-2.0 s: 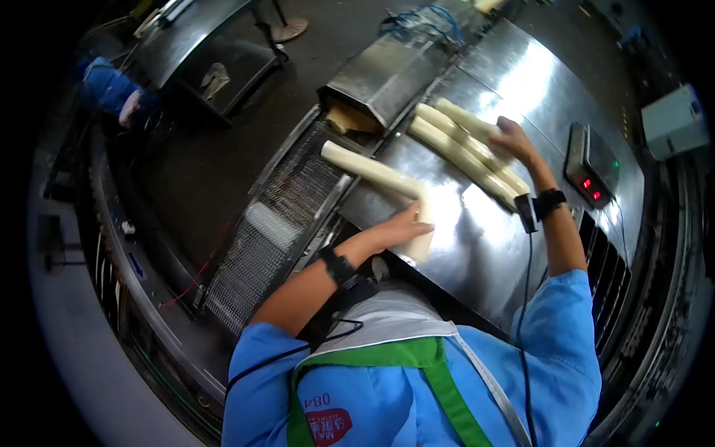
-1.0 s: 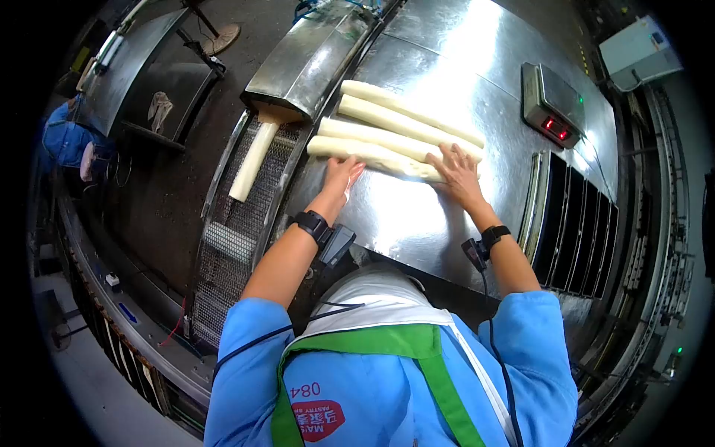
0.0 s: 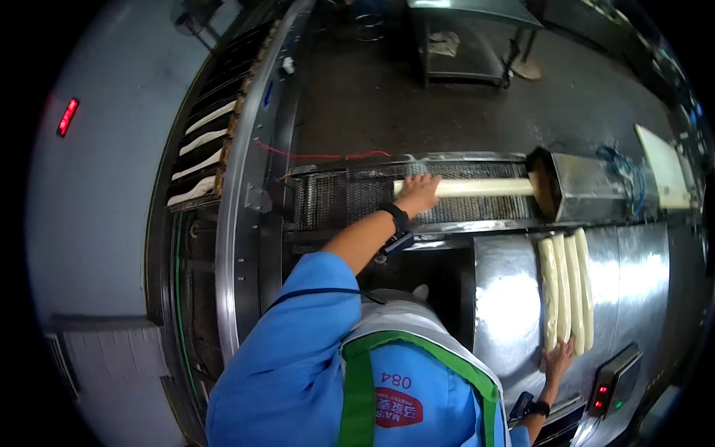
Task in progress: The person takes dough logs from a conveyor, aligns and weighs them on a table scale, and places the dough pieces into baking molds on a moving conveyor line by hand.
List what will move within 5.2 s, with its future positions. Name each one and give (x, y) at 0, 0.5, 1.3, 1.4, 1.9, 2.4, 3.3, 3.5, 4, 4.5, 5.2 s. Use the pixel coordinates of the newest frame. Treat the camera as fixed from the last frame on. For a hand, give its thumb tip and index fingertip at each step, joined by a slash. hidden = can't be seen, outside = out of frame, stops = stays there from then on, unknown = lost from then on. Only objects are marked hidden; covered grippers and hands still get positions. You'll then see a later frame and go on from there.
dough log: (562, 288) (567, 297) (570, 309) (569, 312) (576, 300) (564, 292) (136, 204) (136, 204) (136, 204) (136, 204) (162, 234)
dough log: (549, 293) (555, 296) (560, 308) (556, 311) (561, 303) (544, 294) (162, 212) (162, 212) (163, 232) (154, 236) (132, 219)
dough log: (467, 188) (371, 224) (179, 244) (117, 251) (157, 223) (155, 243) (137, 243) (139, 245) (139, 255) stops
dough log: hidden (488, 219) (488, 219) (488, 219) (488, 219) (488, 219) (488, 219) (488, 219) (364, 160) (116, 147) (139, 178)
black five-slot baking mold: hidden (198, 113) (198, 113) (198, 113) (198, 113) (198, 113) (198, 113) (194, 179) (194, 192) (193, 195) (195, 219)
left hand: (433, 199)/(438, 179) (389, 216)/(398, 195) (308, 192)/(331, 186) (254, 177)/(273, 163) (192, 195)/(198, 194) (214, 217)/(212, 213) (223, 228)/(211, 222) (215, 235)/(203, 228) (211, 236)/(210, 237) (218, 253)/(201, 248) (216, 250)/(203, 249)
right hand: (544, 351)/(560, 337) (549, 348)/(560, 345) (538, 356)/(554, 347) (535, 354)/(552, 344) (533, 339)/(551, 326) (557, 319)/(571, 301) (248, 145)/(243, 133) (411, 167)/(397, 151) (418, 153)/(417, 149) (167, 114)/(171, 116) (428, 172)/(420, 150)

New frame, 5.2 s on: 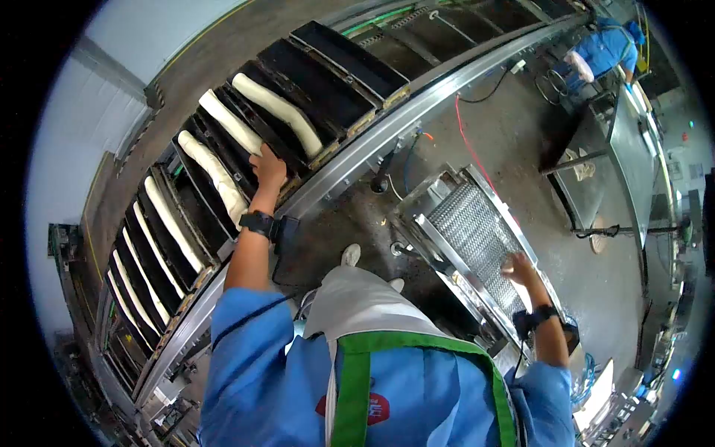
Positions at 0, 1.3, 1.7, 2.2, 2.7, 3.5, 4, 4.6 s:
dough log: (238, 129) (255, 110) (269, 117) (241, 147) (205, 196) (156, 294) stops
dough log: (523, 295) (523, 295) (523, 295) (523, 295) (523, 295) (245, 183) (205, 199) (205, 199)
dough log: hidden hidden (544, 328) (571, 290) (382, 74) (287, 140) (246, 163) (214, 193)
black five-slot baking mold: (285, 117) (298, 99) (314, 106) (287, 128) (247, 176) (187, 288) stops
left hand: (277, 160)/(263, 144) (308, 152)/(298, 140) (307, 149)/(296, 134) (280, 177)/(271, 162) (256, 219)/(247, 202) (253, 171)/(247, 169) (278, 214)/(277, 187) (198, 138)/(197, 143)
right hand: (499, 278)/(509, 253) (439, 153)/(436, 129) (522, 315)/(532, 295) (595, 272)/(611, 257) (431, 106)/(440, 77) (480, 244)/(475, 234) (466, 241)/(463, 228) (470, 237)/(466, 224)

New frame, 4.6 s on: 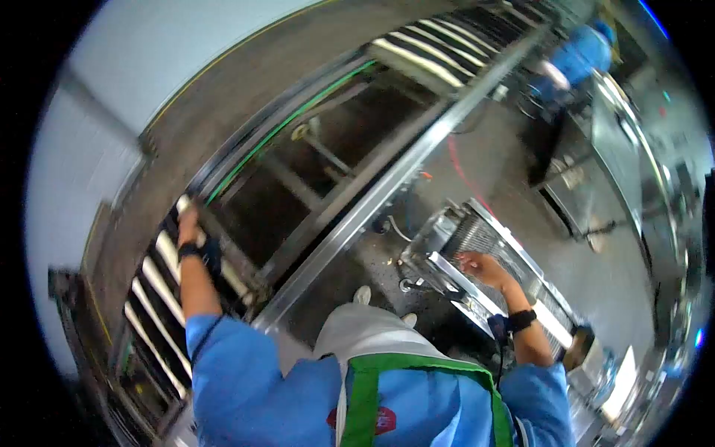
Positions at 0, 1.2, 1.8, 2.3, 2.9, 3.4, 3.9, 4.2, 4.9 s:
dough log: hidden (570, 376) (570, 376) (570, 376) (570, 376) (498, 437) (500, 444) (507, 438) (510, 431)
dough log: (552, 324) (588, 348) (556, 374) (504, 446) (503, 429) (491, 428) (493, 437) (498, 429) (520, 416)
dough log: hidden (607, 314) (607, 314) (607, 314) (504, 350) (477, 337) (465, 345) (404, 296) (222, 221)
left hand: (196, 199)/(196, 204) (529, 257)/(538, 251) (552, 311)/(567, 309) (484, 356)/(506, 344) (473, 343)/(492, 328) (451, 324)/(464, 313) (461, 341)/(466, 332) (383, 282)/(403, 257) (267, 206)/(261, 194)
right hand: (463, 270)/(458, 257) (590, 379)/(599, 374) (535, 404)/(555, 407) (526, 405)/(539, 403) (499, 424)/(521, 419) outside outside outside (535, 443)/(544, 422)

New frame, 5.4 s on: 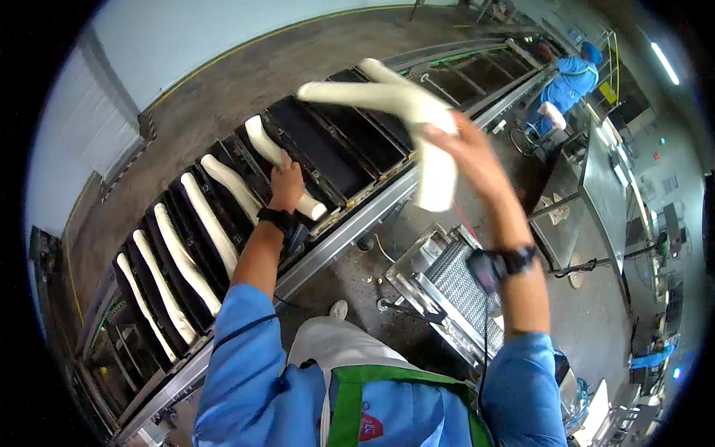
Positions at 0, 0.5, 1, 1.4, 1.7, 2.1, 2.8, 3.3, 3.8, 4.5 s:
dough log: (404, 89) (333, 137) (333, 137) (333, 137) (333, 137) (333, 137) (294, 170) (274, 197) stops
dough log: (393, 103) (308, 155) (308, 155) (302, 157) (292, 166) (274, 183) (294, 216) stops
dough log: (279, 162) (279, 162) (291, 182) (245, 254) stops
dough log: (515, 355) (515, 355) (483, 296) (499, 189) (444, 68) (348, 149) (348, 149) (316, 165) (291, 203) (259, 203)
dough log: hidden hidden hidden hidden hidden (524, 336) (551, 294) (445, 130) (322, 177) (279, 205)
black five-slot baking mold: (341, 136) (369, 134) (373, 171) (343, 153) (343, 181) stops
left hand: (298, 180)/(293, 165) (288, 217)/(282, 200) (305, 213)/(298, 202) (324, 175)/(320, 163) (319, 192)/(298, 166) (303, 204)/(288, 190) (335, 204)/(331, 192) (348, 216)/(344, 213) (259, 158)/(251, 144) (318, 216)/(320, 196)
right hand: (427, 131)/(427, 126) (503, 288)/(506, 272) (507, 329)/(515, 319) (523, 206)/(510, 186) (466, 87)/(456, 74) (495, 250)/(500, 230) (549, 278)/(553, 269) (495, 161)/(501, 127) (452, 209)/(440, 193) (472, 227)/(466, 216)

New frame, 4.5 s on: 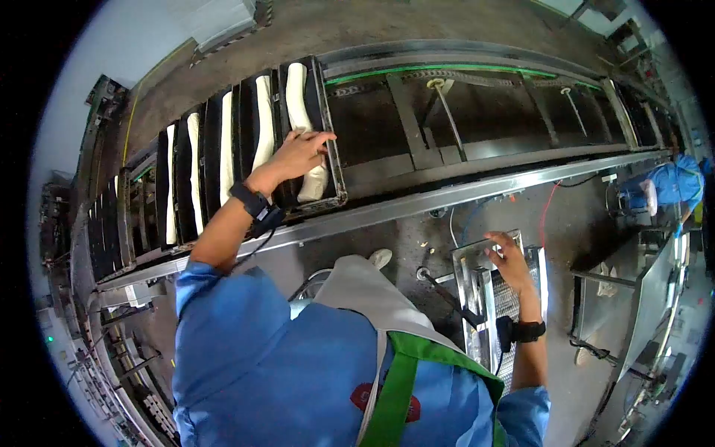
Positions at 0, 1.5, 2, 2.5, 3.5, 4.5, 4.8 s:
dough log: hidden (475, 387) (425, 437) outside (384, 443) outside outside
dough log: hidden (484, 435) (484, 435) (469, 405) (435, 375) (322, 71) (322, 71)
black five-slot baking mold: hidden hidden hidden (605, 139) (605, 139) (421, 61) (398, 73)
left hand: (321, 159)/(334, 139) (333, 152)/(346, 138) (467, 370)/(478, 370) (434, 372)/(460, 376) (435, 373)/(432, 370) (395, 119)/(399, 126) (352, 125)/(360, 126)
right hand: (488, 254)/(489, 237) (503, 378)/(531, 381) outside outside (340, 435)/outside outside outside

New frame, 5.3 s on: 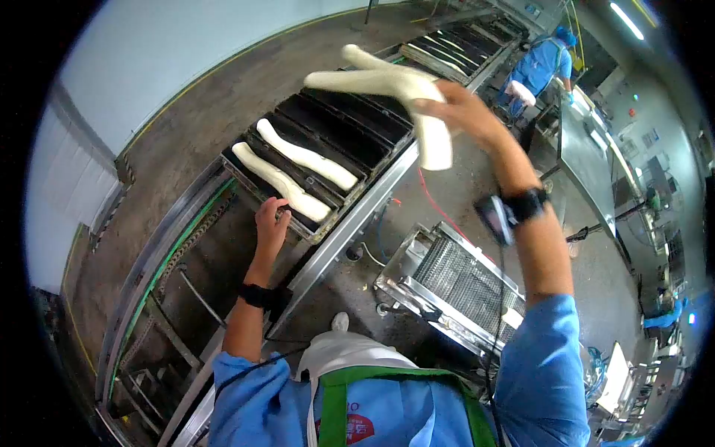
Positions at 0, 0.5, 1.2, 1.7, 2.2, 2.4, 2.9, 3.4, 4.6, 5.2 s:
dough log: (391, 74) (337, 127) (337, 127) (291, 178) (254, 231) (246, 241) (259, 197) (259, 197) hidden hidden
dough log: (393, 89) (316, 149) (284, 176) (213, 246) (213, 246) (213, 246) (213, 246) (213, 246) hidden hidden
dough log: (513, 318) (513, 318) (576, 212) (278, 221) (278, 221) (278, 221) (318, 152) (223, 333) hidden hidden
dough log: hidden hidden hidden hidden hidden hidden (565, 278) (517, 328) (485, 281) (485, 271)
dough log: hidden hidden hidden hidden hidden hidden hidden (589, 371) (589, 371) (557, 328)
left hand: (288, 213)/(285, 202) (264, 211)/(255, 197) (320, 201)/(302, 176) (297, 192)/(289, 182) (277, 239)/(268, 237) (261, 248)/(253, 234) (346, 203)/(340, 203) (316, 293)/(305, 294) (443, 266)/(443, 249) (464, 266)/(459, 256)
right hand: (422, 105)/(423, 95) (485, 289)/(488, 274) (594, 193)/(595, 174) (392, 176)/(396, 146) (444, 263)/(437, 254) (446, 271)/(441, 264) (490, 242)/(487, 228) (496, 330)/(505, 311) (508, 408)/(522, 399) (528, 339)/(538, 324)

